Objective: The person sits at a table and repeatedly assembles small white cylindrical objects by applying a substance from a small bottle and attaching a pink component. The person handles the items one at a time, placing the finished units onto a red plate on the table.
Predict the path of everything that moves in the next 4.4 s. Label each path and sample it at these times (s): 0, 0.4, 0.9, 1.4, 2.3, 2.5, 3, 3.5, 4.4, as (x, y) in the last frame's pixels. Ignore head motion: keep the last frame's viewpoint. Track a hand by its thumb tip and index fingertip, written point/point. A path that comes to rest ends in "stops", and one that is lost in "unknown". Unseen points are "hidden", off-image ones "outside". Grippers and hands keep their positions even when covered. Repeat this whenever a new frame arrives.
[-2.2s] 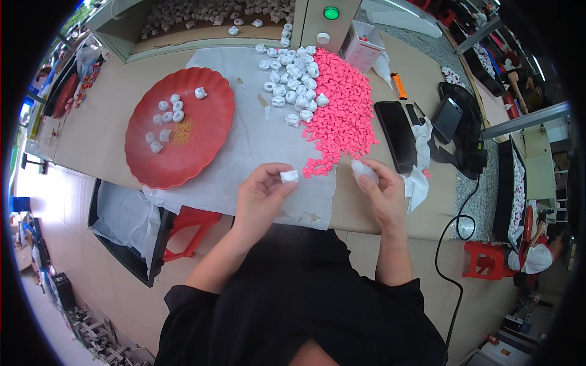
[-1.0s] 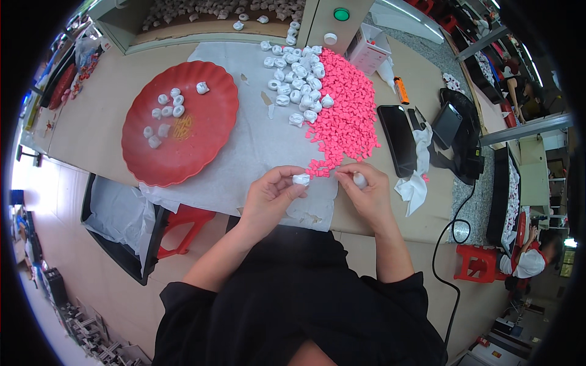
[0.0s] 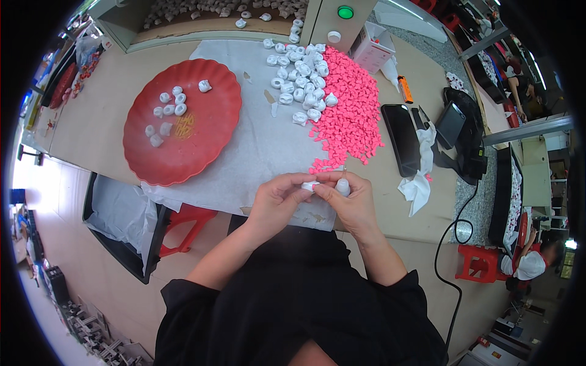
small translucent glue bottle: (342, 187) (341, 191) (336, 196) (343, 184) (341, 196) (341, 184) (356, 177) (364, 182) (351, 191)
small white cylindrical piece: (309, 186) (308, 183) (307, 183) (312, 180) (290, 172) (184, 121) (214, 122) stops
small white cylindrical piece: (299, 118) (299, 118) (299, 118) (299, 118) (299, 118) (299, 118) (299, 130) (304, 175) (302, 175)
tiny pink component: (314, 187) (313, 185) (312, 185) (317, 176) (294, 174) (275, 161) (221, 125) stops
left hand: (308, 193)/(315, 178) (308, 188)/(314, 174) (307, 188)/(313, 175) (305, 177)/(314, 171) (284, 175)/(284, 159) (213, 137)/(210, 117) (295, 143)/(301, 122) (306, 184)/(306, 167) (304, 183)/(305, 167)
right hand: (318, 187)/(318, 179) (319, 188)/(318, 181) (318, 190)/(317, 183) (323, 182)/(318, 177) (318, 192)/(321, 175) (331, 186)/(338, 170) (359, 179)/(361, 162) (361, 182)/(366, 171) (341, 195)/(353, 182)

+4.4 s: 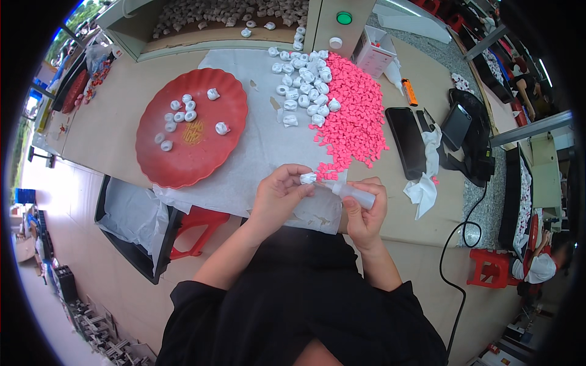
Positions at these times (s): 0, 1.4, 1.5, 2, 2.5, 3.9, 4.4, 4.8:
small translucent glue bottle: (354, 194) (354, 196) (354, 196) (352, 198) (379, 180) (351, 189) (348, 188) (345, 190)
left hand: (310, 187)/(310, 170) (310, 186)/(308, 171) (309, 186)/(308, 170) (310, 187)/(309, 170) (314, 197)/(316, 182) stops
right hand: (344, 197)/(356, 185) (341, 199)/(356, 187) (341, 200)/(355, 188) (339, 201)/(354, 190) (368, 186)/(383, 170) (324, 190)/(325, 183) stops

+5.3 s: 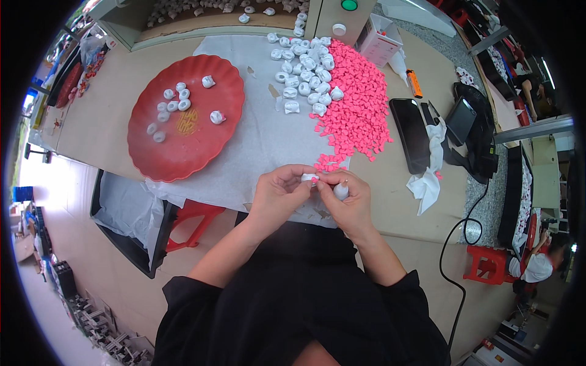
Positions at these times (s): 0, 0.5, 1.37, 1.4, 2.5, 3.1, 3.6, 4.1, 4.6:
small translucent glue bottle: (341, 190) (348, 181) (341, 194) (342, 193) (348, 188) (352, 179) (351, 175) (350, 175) (348, 191)

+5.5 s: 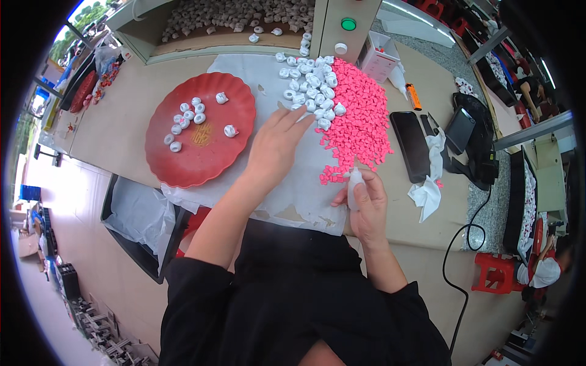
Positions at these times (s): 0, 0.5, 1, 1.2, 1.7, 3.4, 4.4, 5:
small translucent glue bottle: (355, 188) (378, 177) (366, 194) (362, 197) (360, 198) (360, 199) (368, 196) (379, 180)
small white cylindrical piece: (304, 154) (307, 171) (315, 182) (314, 182) hidden (314, 182) stops
left hand: (290, 135)/(303, 118) (316, 179)/(312, 165) (319, 190)/(316, 174) (317, 190)/(314, 173) unknown
right hand: (357, 184)/(352, 173) (379, 177)/(380, 168) (361, 196)/(368, 186) (354, 201)/(365, 189) (350, 201)/(363, 190) (348, 200)/(362, 190) (360, 197)/(372, 187) (375, 181)/(378, 169)

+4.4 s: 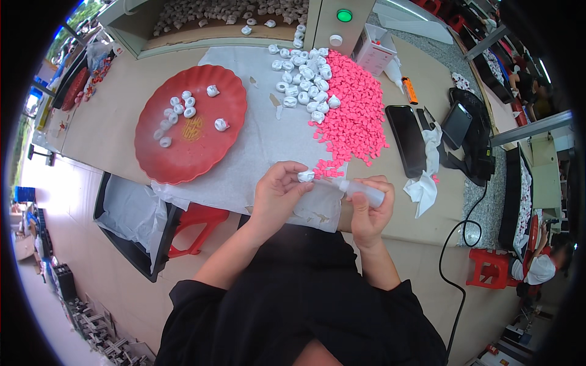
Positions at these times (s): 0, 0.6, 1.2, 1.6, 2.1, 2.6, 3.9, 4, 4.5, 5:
small translucent glue bottle: (363, 191) (374, 175) (358, 175) (373, 174) (362, 185) (345, 185) (337, 195) (344, 190) (338, 189) (334, 196)
tiny pink component: hidden hidden hidden hidden (330, 183) (314, 185) (311, 184) (313, 178) (310, 179) (309, 181)
right hand: (354, 192)/(367, 182) (370, 176)/(373, 163) (346, 174)/(346, 166) (355, 177)/(356, 172) (338, 184)/(338, 180) (319, 185)/(321, 178) (318, 188)/(317, 180) (320, 184)/(318, 176) (317, 182)/(315, 177) (314, 187)/(315, 182)

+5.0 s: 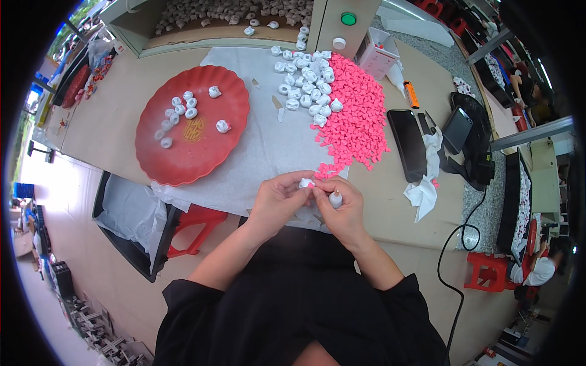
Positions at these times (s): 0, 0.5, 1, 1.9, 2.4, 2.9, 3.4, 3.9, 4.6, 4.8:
small translucent glue bottle: (335, 199) (339, 180) (343, 178) (360, 192) (356, 193) stops
small white cylindrical piece: (306, 183) (168, 129) stops
small white cylindrical piece: (294, 93) (294, 93) (288, 98) (306, 178) stops
tiny pink component: (310, 185) (171, 129) stops
left hand: (310, 190)/(315, 174) (274, 131)/(280, 113) (289, 119)/(298, 103) (309, 189)/(310, 170) stops
right hand: (315, 190)/(316, 185) (330, 188)/(337, 172) (343, 182)/(345, 165) (355, 194)/(361, 182) (350, 194)/(357, 184) (348, 196)/(356, 185) stops

